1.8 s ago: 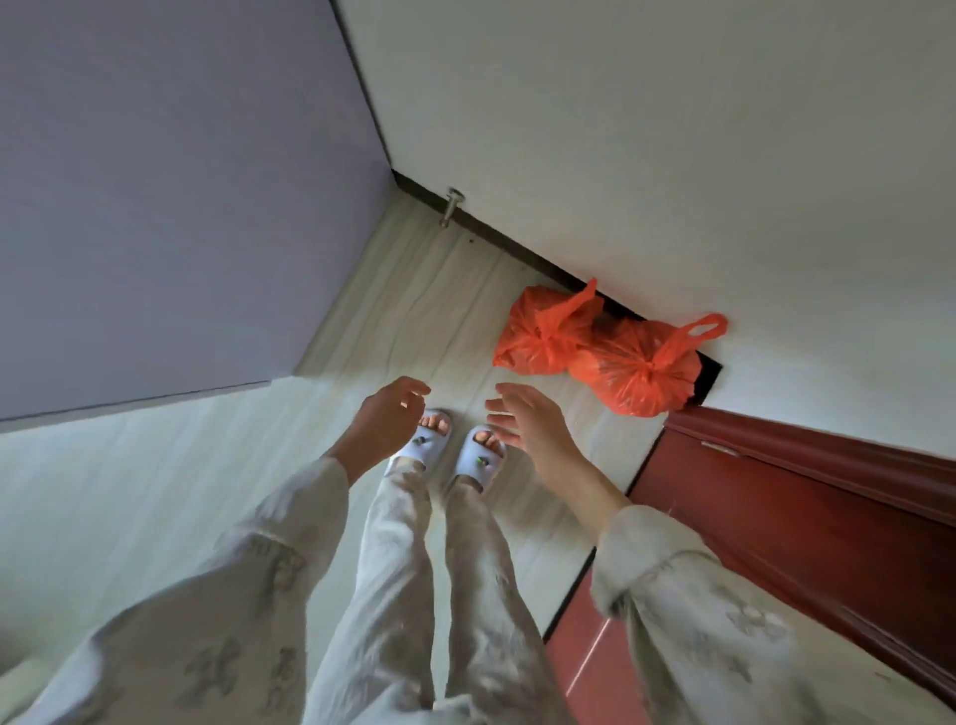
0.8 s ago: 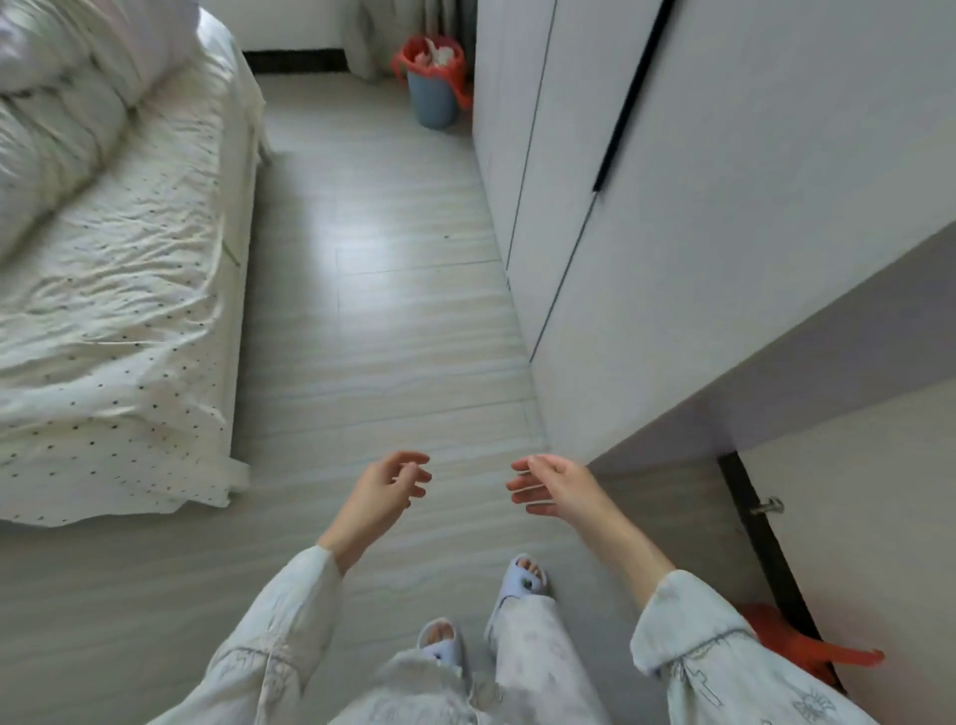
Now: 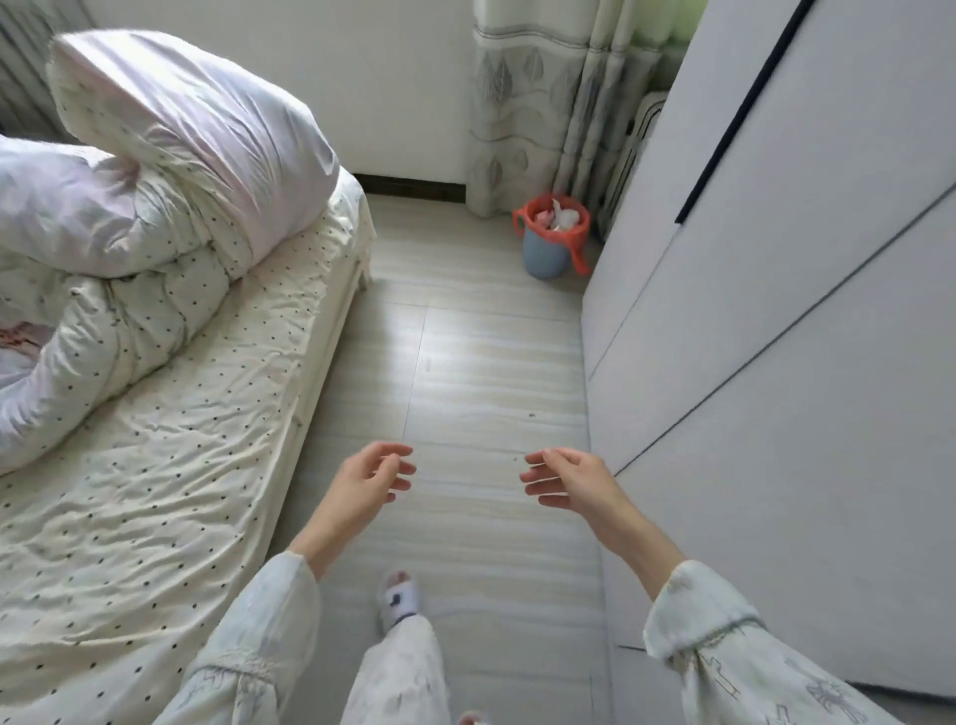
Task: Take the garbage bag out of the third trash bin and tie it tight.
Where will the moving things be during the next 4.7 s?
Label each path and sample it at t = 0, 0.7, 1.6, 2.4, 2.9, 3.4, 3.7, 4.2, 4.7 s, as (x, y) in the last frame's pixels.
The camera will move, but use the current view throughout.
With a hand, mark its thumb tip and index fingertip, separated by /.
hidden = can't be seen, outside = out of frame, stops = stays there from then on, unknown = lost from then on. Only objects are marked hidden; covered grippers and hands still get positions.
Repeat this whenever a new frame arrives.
red plastic garbage bag: (554, 223) (554, 223) (554, 223) (556, 231) (555, 210) (556, 199) (555, 207) (558, 224) (556, 227)
left hand: (396, 455)/(415, 452) (442, 157)/(453, 160) (511, 169)/(516, 174) (521, 207)/(522, 208) (542, 164)/(540, 164) (555, 146)/(551, 144) (546, 159)/(542, 151) (562, 196)/(564, 175) (552, 180)/(551, 181)
right hand: (544, 448)/(524, 462) (536, 175)/(523, 179) (566, 182)/(562, 184) (580, 243)/(582, 242) (584, 190)/(579, 185) (585, 167)/(583, 162) (572, 178)/(580, 174) (572, 192)/(579, 192) (591, 190)/(581, 194)

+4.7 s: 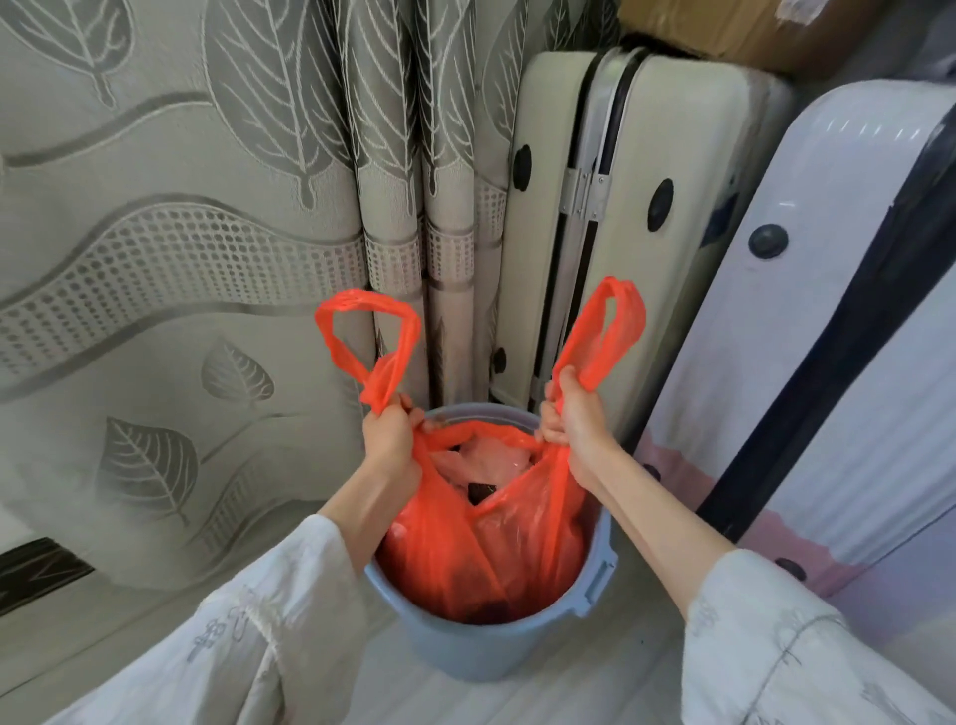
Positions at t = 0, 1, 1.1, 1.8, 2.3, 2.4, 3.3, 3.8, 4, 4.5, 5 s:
red plastic garbage bag: (484, 508) (139, 534) (117, 648) outside outside outside outside outside outside outside outside
left hand: (396, 392)/(406, 401) outside outside (105, 721)/(123, 710) (37, 701)/outside (67, 693)/(86, 700) (230, 657)/outside (252, 692)/outside (270, 698)/outside (195, 688)/outside (199, 707)/(209, 672)
right hand: (566, 363)/(551, 394) (205, 181)/(143, 195) (191, 320)/(138, 354) (304, 616)/(290, 611) (325, 577)/(306, 612) (312, 588)/(306, 612) (247, 627)/(244, 707) (218, 669)/(222, 702) (279, 620)/(258, 670) (247, 652)/(270, 701) (260, 654)/(243, 647)

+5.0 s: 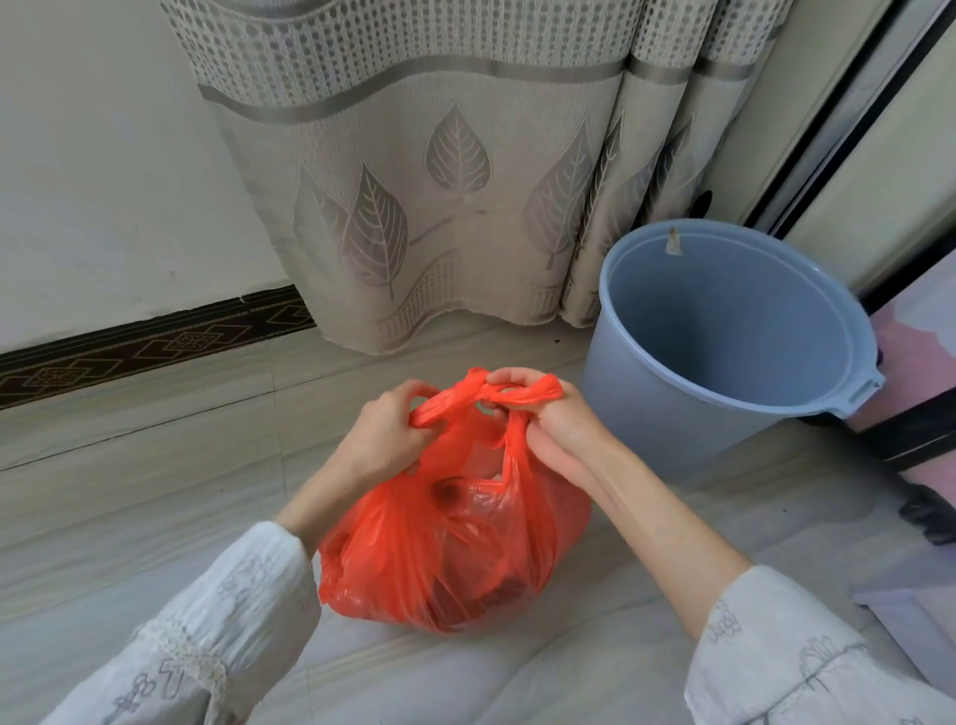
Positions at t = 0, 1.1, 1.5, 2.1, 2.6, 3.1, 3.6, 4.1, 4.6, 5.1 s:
red plastic garbage bag: (453, 516) (449, 518) (454, 531) (454, 530) (454, 534) (460, 538) (472, 551) (464, 552) (446, 546) (456, 548)
left hand: (441, 421)/(445, 400) (351, 375)/(336, 385) (313, 430)/(304, 431) (334, 427)/(354, 410) (389, 446)/(395, 448) (365, 414)/(384, 445) (383, 435)/(394, 461) (404, 381)/(416, 415) (485, 363)/(498, 382) (467, 483)/(463, 442)
right hand: (491, 397)/(488, 383) (578, 362)/(590, 419) (616, 420)/(633, 461) (567, 446)/(567, 475) (532, 455)/(526, 458) (568, 414)/(559, 458) (583, 444)/(578, 479) (491, 448)/(464, 452) (422, 480)/(415, 473) (482, 421)/(477, 477)

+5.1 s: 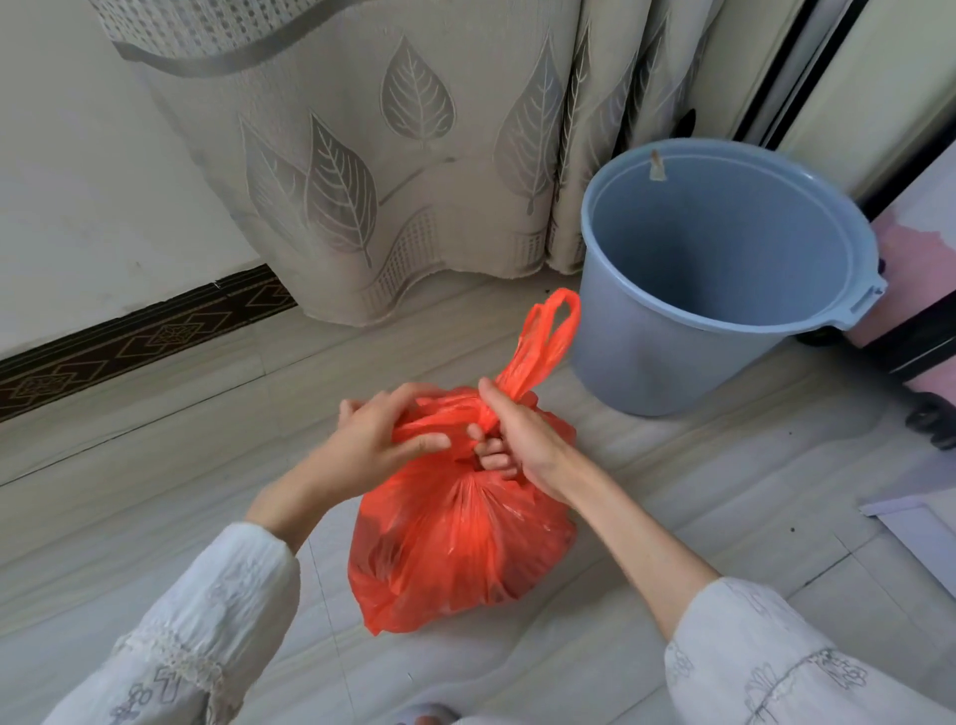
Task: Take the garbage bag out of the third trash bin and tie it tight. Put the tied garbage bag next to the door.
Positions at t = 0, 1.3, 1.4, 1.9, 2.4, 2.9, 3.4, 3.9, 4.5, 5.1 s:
red plastic garbage bag: (459, 505) (475, 488) (474, 489) (492, 495) (487, 487) (490, 489) (496, 477) (517, 474) outside hidden
left hand: (459, 439)/(454, 400) (484, 442)/(495, 423) (483, 435)/(493, 423) (489, 421)/(490, 437) (480, 429)/(484, 426) (479, 409)/(486, 393) (479, 404)/(469, 428) (476, 450)/(469, 465) (715, 489)/(678, 519) unknown
right hand: (472, 377)/(472, 433) (485, 447)/(487, 442) (485, 452)/(482, 444) (508, 421)/(493, 399) (500, 407)/(493, 400) (497, 417)/(499, 398) (501, 400)/(501, 393) (552, 400)/(559, 394) outside unknown

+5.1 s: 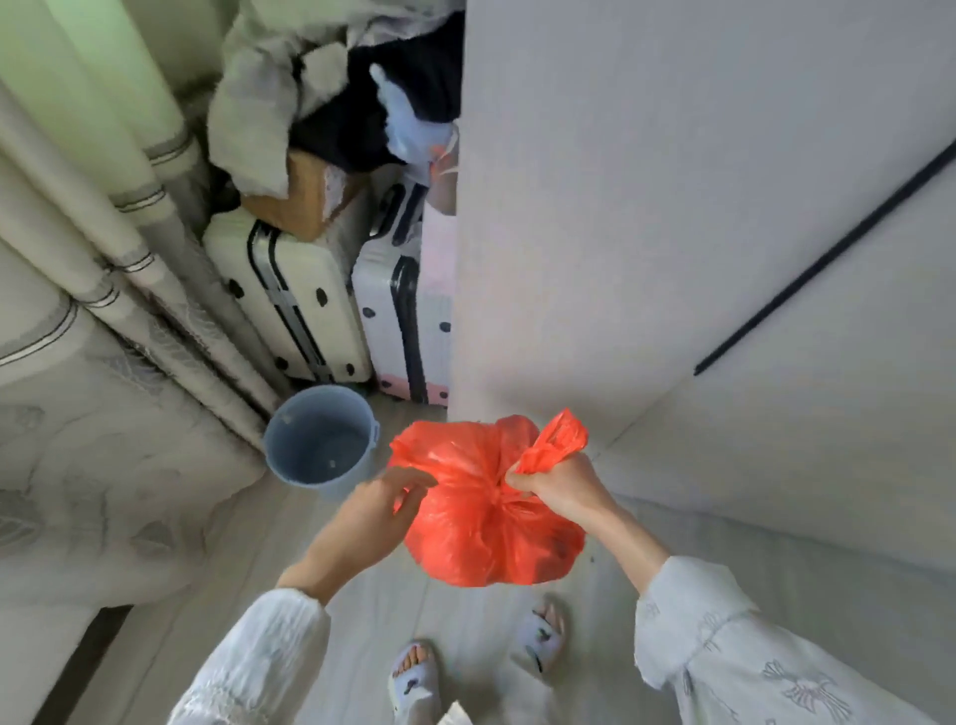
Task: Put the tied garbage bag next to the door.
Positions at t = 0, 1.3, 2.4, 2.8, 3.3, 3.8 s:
red plastic garbage bag: (488, 501) outside outside outside outside outside
left hand: (425, 485)/(440, 480) outside outside outside outside outside
right hand: (506, 479)/(511, 482) outside outside outside outside outside

